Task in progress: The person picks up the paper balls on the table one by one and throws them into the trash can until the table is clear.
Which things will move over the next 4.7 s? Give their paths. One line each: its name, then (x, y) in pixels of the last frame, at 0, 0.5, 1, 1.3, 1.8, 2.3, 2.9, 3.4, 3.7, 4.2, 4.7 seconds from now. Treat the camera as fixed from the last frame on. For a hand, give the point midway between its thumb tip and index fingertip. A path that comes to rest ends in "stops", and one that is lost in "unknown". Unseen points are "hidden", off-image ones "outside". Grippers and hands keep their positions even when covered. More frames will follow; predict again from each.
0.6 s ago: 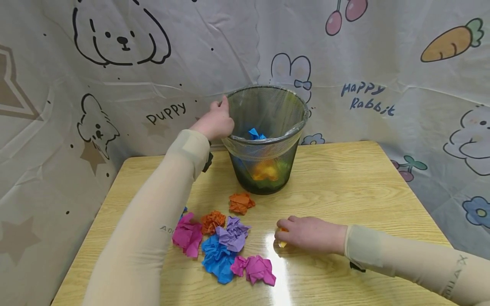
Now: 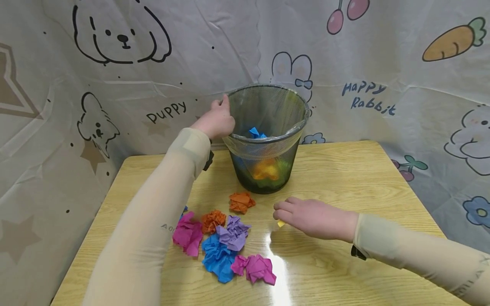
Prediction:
yellow crumpled paper ball: (282, 222) (285, 203) (287, 185) (287, 174) (297, 137) (306, 106) (288, 99) (277, 104) (274, 107) (273, 111) (268, 131)
right hand: (277, 214) (278, 195) (279, 179) (279, 173) (284, 141) (295, 110) (278, 100) (266, 106) (264, 109) (263, 112) (259, 109)

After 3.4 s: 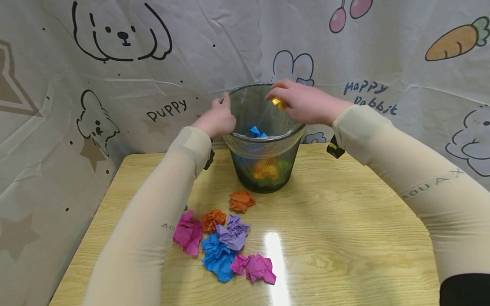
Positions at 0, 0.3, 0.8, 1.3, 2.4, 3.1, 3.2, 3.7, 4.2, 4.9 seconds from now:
yellow crumpled paper ball: (279, 103) (276, 106) (274, 110) (269, 130) stops
right hand: (268, 105) (266, 108) (264, 111) (260, 108) (270, 111) (259, 177) (259, 188) (258, 231) (253, 262) (251, 278)

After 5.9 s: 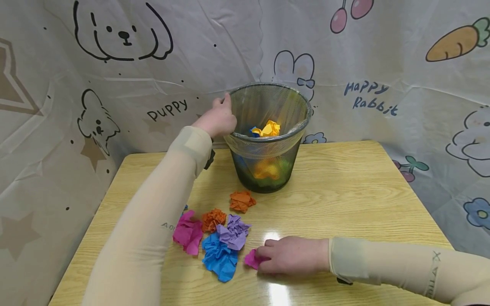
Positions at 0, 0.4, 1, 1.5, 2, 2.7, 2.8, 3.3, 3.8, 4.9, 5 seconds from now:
pink crumpled paper ball: (256, 259) (258, 257) (263, 265) (264, 250) (274, 218) (287, 174) (289, 169) (290, 127) (284, 108) (263, 109) (261, 111)
right hand: (258, 268) (260, 267) (261, 268) (261, 250) (270, 219) (283, 178) (284, 171) (287, 129) (278, 107) (255, 107) (253, 108)

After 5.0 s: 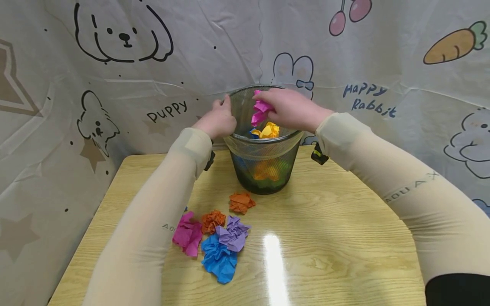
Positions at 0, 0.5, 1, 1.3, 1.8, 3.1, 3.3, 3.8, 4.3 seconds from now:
pink crumpled paper ball: (261, 112) (278, 163) stops
left hand: (224, 106) (223, 106) (223, 106) (223, 107) (228, 103) (199, 142) (195, 161) (180, 190) (178, 204)
right hand: (253, 109) (267, 93) (282, 85) (279, 94) (283, 95) (284, 97) (284, 97) (285, 97) (288, 99)

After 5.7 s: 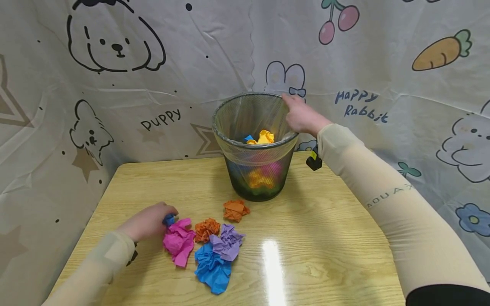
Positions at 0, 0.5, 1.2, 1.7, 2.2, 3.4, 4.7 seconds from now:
blue crumpled paper ball: (169, 220) (176, 206) (186, 175) (190, 138) (208, 115) (241, 116) (237, 169)
left hand: (172, 220) (180, 202) (189, 172) (192, 140) (212, 115) (243, 117) (197, 123)

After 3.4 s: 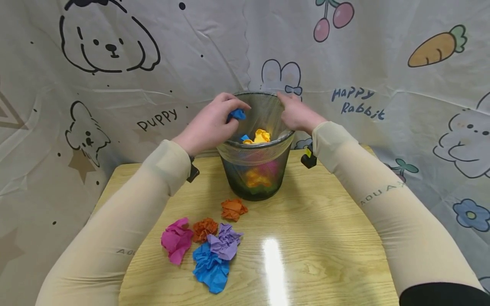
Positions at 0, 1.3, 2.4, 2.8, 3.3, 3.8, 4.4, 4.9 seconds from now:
blue crumpled paper ball: (237, 115) (234, 169) stops
pink crumpled paper ball: (177, 241) (177, 241) (177, 241) (177, 241) (181, 245) (183, 243) (182, 239) (180, 230)
left hand: (238, 116) (192, 123) (188, 203) (187, 222) (189, 228) (189, 233) (185, 235) (182, 229)

